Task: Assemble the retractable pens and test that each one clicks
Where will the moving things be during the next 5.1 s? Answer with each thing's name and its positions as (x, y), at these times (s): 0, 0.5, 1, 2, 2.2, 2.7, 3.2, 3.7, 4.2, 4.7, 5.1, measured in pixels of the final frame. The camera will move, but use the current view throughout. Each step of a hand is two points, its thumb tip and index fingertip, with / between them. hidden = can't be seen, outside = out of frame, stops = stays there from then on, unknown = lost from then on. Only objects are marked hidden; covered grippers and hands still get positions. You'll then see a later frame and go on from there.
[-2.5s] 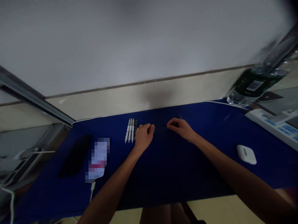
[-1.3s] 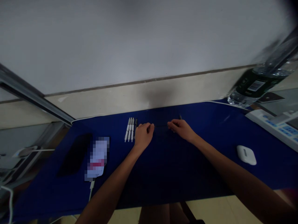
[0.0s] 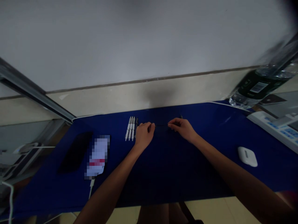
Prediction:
translucent pen barrel with clicker: (182, 117) (182, 117) (182, 117) (182, 117) (182, 117) (182, 117) (182, 117) (182, 117) (179, 119) (173, 120) (171, 122)
left hand: (154, 123)/(152, 131) (154, 124)/(152, 132) (154, 124)/(152, 132) (155, 124)/(152, 132) (155, 124)/(152, 132) (155, 124)/(153, 132) (160, 128)/(157, 134) (160, 127)/(155, 135) stops
right hand: (168, 125)/(169, 125) (169, 124)/(169, 126) (170, 121)/(170, 129) (168, 125)/(168, 126) (168, 125)/(168, 125) (169, 124)/(169, 126) (166, 128)/(167, 132) (175, 118)/(175, 117) (180, 120)/(180, 119) (174, 119)/(173, 119) (173, 122)/(172, 122)

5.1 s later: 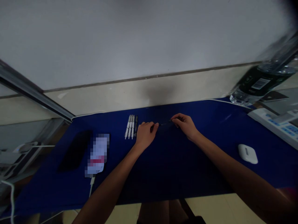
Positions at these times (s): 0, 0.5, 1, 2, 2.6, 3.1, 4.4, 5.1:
translucent pen barrel with clicker: (171, 120) (167, 122) (166, 124) (169, 125) (169, 126) (169, 127) (170, 125) (167, 121)
left hand: (158, 124)/(154, 131) (158, 124)/(154, 131) (161, 128)/(161, 125) (161, 127)/(161, 127) (163, 129)/(164, 127) (163, 129)/(164, 126) (162, 129)/(163, 125) (158, 125)/(158, 118)
right hand: (173, 120)/(172, 120) (169, 122)/(168, 122) (166, 127)/(164, 123) (166, 126)/(167, 129) (167, 124)/(172, 133) (167, 124)/(171, 133) (166, 128)/(164, 125) (171, 120)/(169, 122)

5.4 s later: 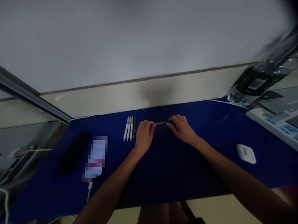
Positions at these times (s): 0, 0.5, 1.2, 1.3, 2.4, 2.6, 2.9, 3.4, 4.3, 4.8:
dark retractable pen (grip section with refill): (160, 124) (172, 123) (181, 125) (181, 125) (181, 124) (182, 124) (181, 124) (180, 126) (181, 124) (181, 127)
translucent pen barrel with clicker: (165, 123) (169, 120) (185, 118) stops
left hand: (155, 125)/(155, 124) (155, 126)/(158, 131) stops
right hand: (167, 124)/(169, 124) (168, 124)/(166, 123) (190, 108)/(189, 122) (191, 108)/(189, 122) (192, 109)/(191, 121) (194, 108)/(191, 120) (192, 110)/(192, 120) (190, 110)/(191, 120) (191, 108)/(190, 119) (188, 111)/(190, 121)

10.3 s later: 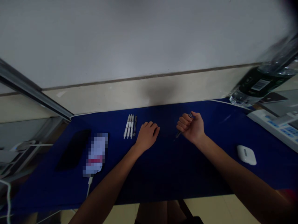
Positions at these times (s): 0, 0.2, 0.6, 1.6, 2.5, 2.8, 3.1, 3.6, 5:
dark retractable pen (grip section with refill): (183, 128) (183, 128) (183, 128) hidden (183, 127) (182, 128) (182, 128) (176, 129) (161, 121)
translucent pen barrel with clicker: (188, 119) (188, 119) (189, 119) hidden (188, 118) (188, 119) (188, 119) (178, 121) (166, 119)
left hand: (159, 128)/(158, 131) (159, 128)/(157, 131) (159, 128)/(157, 130) (159, 128)/(157, 131) (159, 128)/(158, 131) (159, 128)/(158, 131) (159, 128)/(158, 131) (160, 128)/(158, 131) (156, 125)/(155, 123)

